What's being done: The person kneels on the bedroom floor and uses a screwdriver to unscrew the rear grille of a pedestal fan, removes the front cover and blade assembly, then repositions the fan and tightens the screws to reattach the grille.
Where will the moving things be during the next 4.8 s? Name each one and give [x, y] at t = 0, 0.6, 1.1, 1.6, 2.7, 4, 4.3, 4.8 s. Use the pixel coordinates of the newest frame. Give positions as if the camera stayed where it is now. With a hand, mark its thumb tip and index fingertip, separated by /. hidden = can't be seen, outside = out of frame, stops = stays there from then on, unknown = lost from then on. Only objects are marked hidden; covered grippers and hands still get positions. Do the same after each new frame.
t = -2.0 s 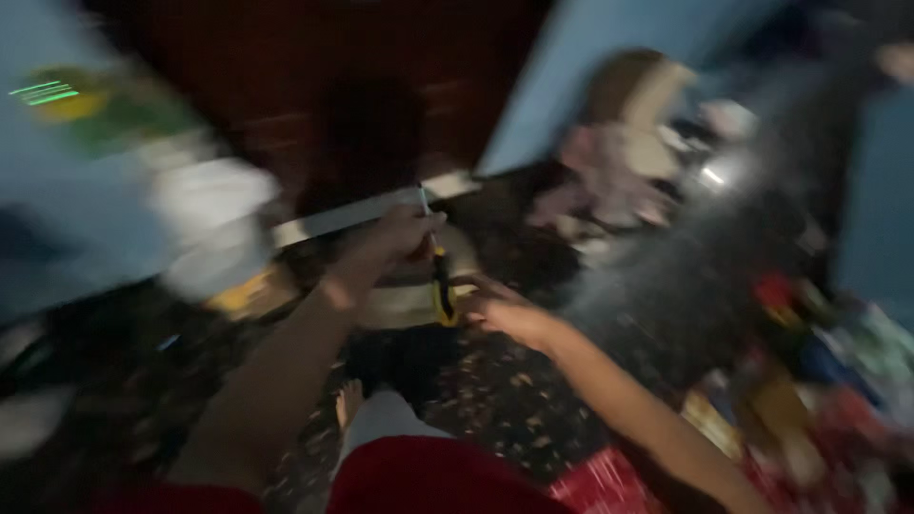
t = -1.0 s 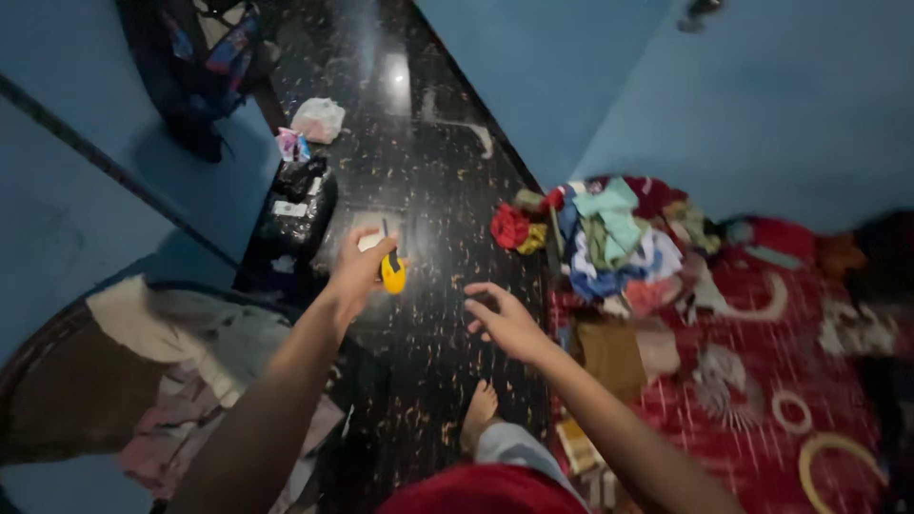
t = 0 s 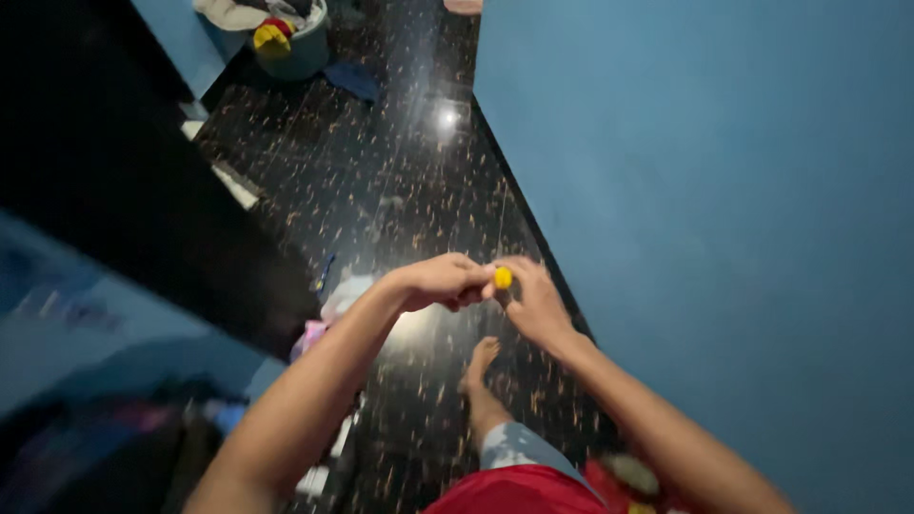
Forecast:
yellow and black screwdriver: [503, 280] [418, 48] outside outside outside outside outside outside
left hand: [494, 275]/[481, 298] [417, 46]/[412, 40] outside/[394, 4] outside outside outside outside outside
right hand: [498, 294]/[499, 274] [426, 43]/[415, 68] outside outside outside outside outside outside

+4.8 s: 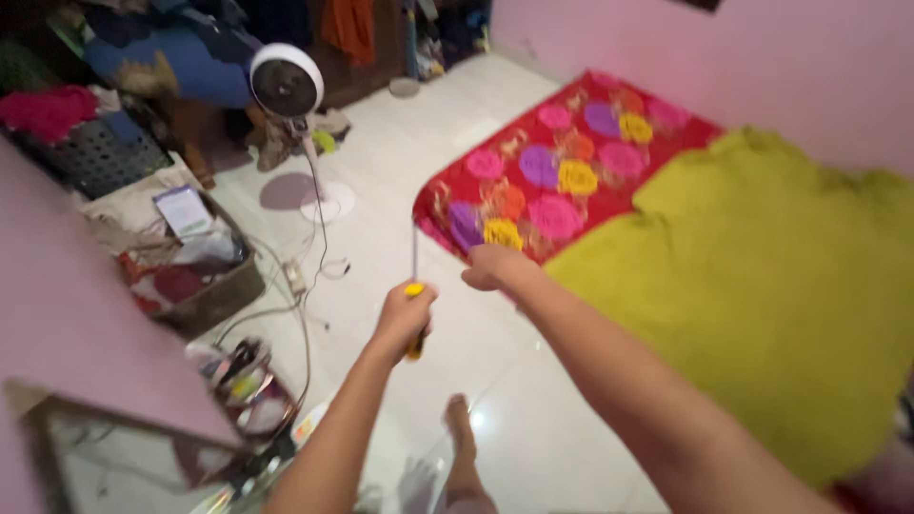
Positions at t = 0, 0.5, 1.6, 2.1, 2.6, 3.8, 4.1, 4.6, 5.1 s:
yellow and black screwdriver: [414, 297] [338, 190] [262, 79] [275, 56] [267, 106] [302, 69] [308, 56] [319, 12] [292, 23]
white and black pedestal fan: [293, 107] [293, 107] [291, 82] [278, 54] [279, 98] [289, 78] [298, 69] [295, 62] [288, 77]
left hand: [434, 290]/[434, 296] [347, 187]/[345, 191] [274, 68]/[259, 83] [283, 37]/[265, 59] [263, 93]/[269, 117] [305, 70]/[303, 71] [314, 59]/[311, 55] [323, 11]/[317, 11] [298, 29]/[299, 33]
right hand: [468, 277]/[479, 268] [487, 209]/[485, 208] [298, 30]/[263, 32] [275, 34]/[249, 50] [260, 86]/[234, 97] [269, 62]/[250, 71] [277, 44]/[256, 55] [277, 33]/[252, 46] [265, 40]/[243, 59]

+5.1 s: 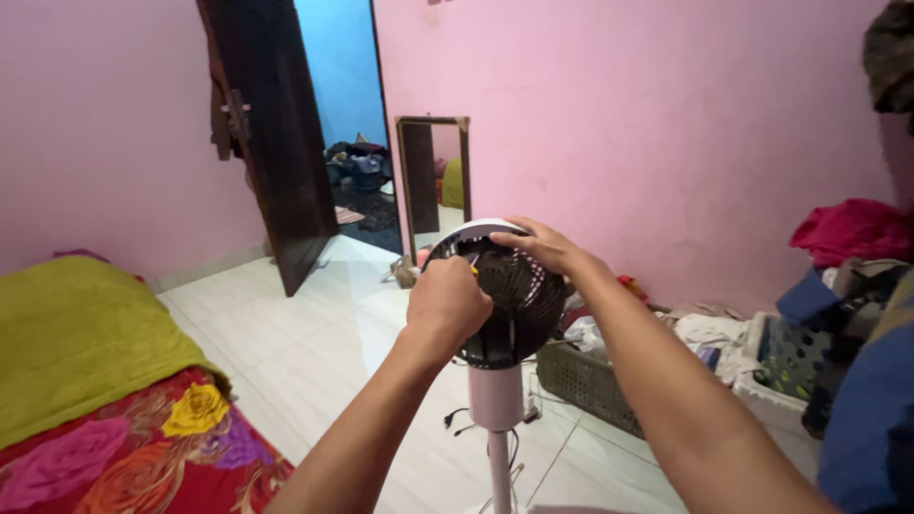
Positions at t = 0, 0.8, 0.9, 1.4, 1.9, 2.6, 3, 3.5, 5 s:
yellow and black screwdriver: [473, 268] hidden hidden hidden [486, 280] [483, 270] hidden hidden [461, 252]
white and black pedestal fan: [497, 323] [513, 311] [513, 311] [508, 327] [510, 333] [503, 318] [505, 320] [505, 333] [504, 308]
left hand: [473, 293]/[467, 289] [500, 275]/[490, 267] [500, 261]/[496, 259] [504, 260]/[502, 262] [481, 269]/[493, 265] [500, 231]/[508, 235] [497, 259]/[490, 257] [482, 280]/[482, 275] [459, 275]/[445, 245]
right hand: [495, 238]/[502, 220] [516, 225]/[519, 214] [514, 226]/[516, 214] [510, 236]/[511, 220] [512, 245]/[516, 226] [505, 233]/[513, 217] [511, 234]/[521, 219] [498, 241]/[512, 217] [514, 205]/[489, 189]

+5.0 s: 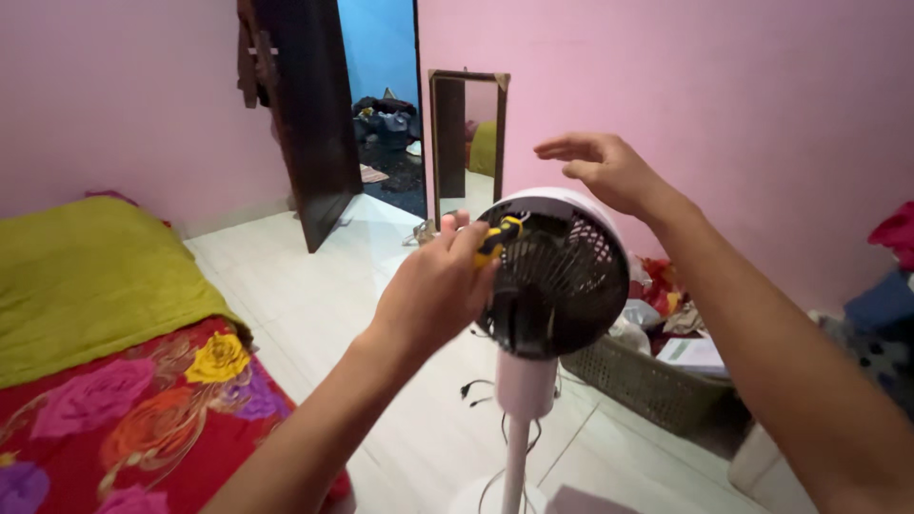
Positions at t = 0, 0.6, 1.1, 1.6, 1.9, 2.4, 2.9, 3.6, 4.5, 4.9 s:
yellow and black screwdriver: [500, 233] [487, 221] [491, 204] [480, 213] [477, 228] [465, 219] [454, 238] [442, 230] [447, 226] [448, 204]
white and black pedestal fan: [546, 304] [525, 274] [516, 281] [513, 283] [506, 282] [511, 278] [503, 283] [493, 285] [498, 287] [505, 282]
left hand: [496, 260]/[482, 223] [463, 225]/[458, 247] [496, 228]/[472, 213] [475, 242]/[480, 231] [466, 271]/[479, 258] [469, 220]/[465, 220] [447, 258]/[440, 245] [418, 249]/[396, 242] [433, 252]/[436, 224] [442, 206]/[439, 207]
right hand: [562, 179]/[533, 158] [523, 201]/[508, 199] [510, 202]/[500, 205] [509, 205]/[506, 202] [502, 205]/[499, 202] [509, 205]/[510, 202] [500, 214]/[500, 206] [490, 206]/[495, 202] [494, 207]/[500, 203] [504, 198]/[512, 198]

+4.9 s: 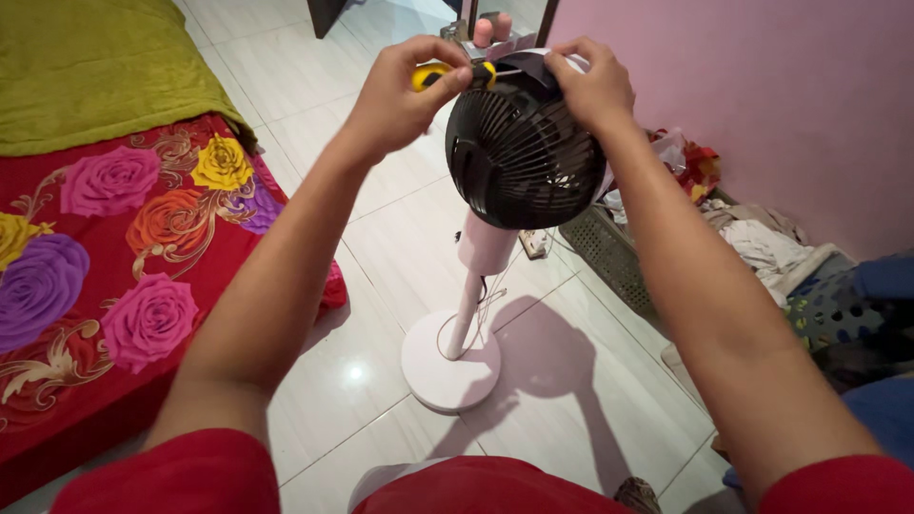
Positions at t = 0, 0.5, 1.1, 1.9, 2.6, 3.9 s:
yellow and black screwdriver: [474, 74] [488, 78] [474, 87] [446, 108] [437, 112] [421, 119]
white and black pedestal fan: [520, 178] [523, 176] [520, 177] [506, 181] [500, 185] [488, 191]
left hand: [465, 78]/[463, 75] [472, 88]/[444, 64] [445, 95]/[429, 78] [409, 115]/[387, 146] [388, 93]/[379, 152] [393, 139]/[364, 126]
right hand: [549, 57]/[561, 54] [560, 59]/[575, 57] [557, 62]/[569, 56] [535, 65]/[550, 56] [528, 72]/[540, 59] [512, 76]/[524, 61]

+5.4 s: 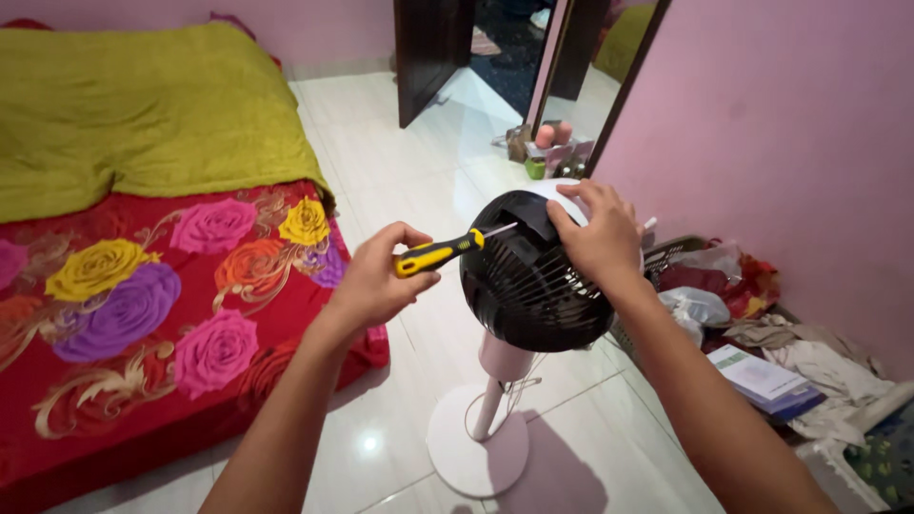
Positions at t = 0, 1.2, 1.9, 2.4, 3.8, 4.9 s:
yellow and black screwdriver: [460, 244] [469, 245] [486, 230] [522, 217] [637, 240] [423, 322]
white and black pedestal fan: [534, 297] [532, 301] [537, 284] [551, 279] [672, 309] [648, 307]
left hand: [439, 273]/[427, 249] [446, 261]/[432, 250] [485, 254]/[455, 210] [520, 252]/[498, 196] [614, 214]/[602, 228] [404, 319]/[410, 329]
right hand: [552, 205]/[563, 189] [558, 209]/[569, 195] [563, 191]/[573, 179] [582, 185]/[589, 175] [747, 259]/[782, 232] [711, 266]/[749, 224]

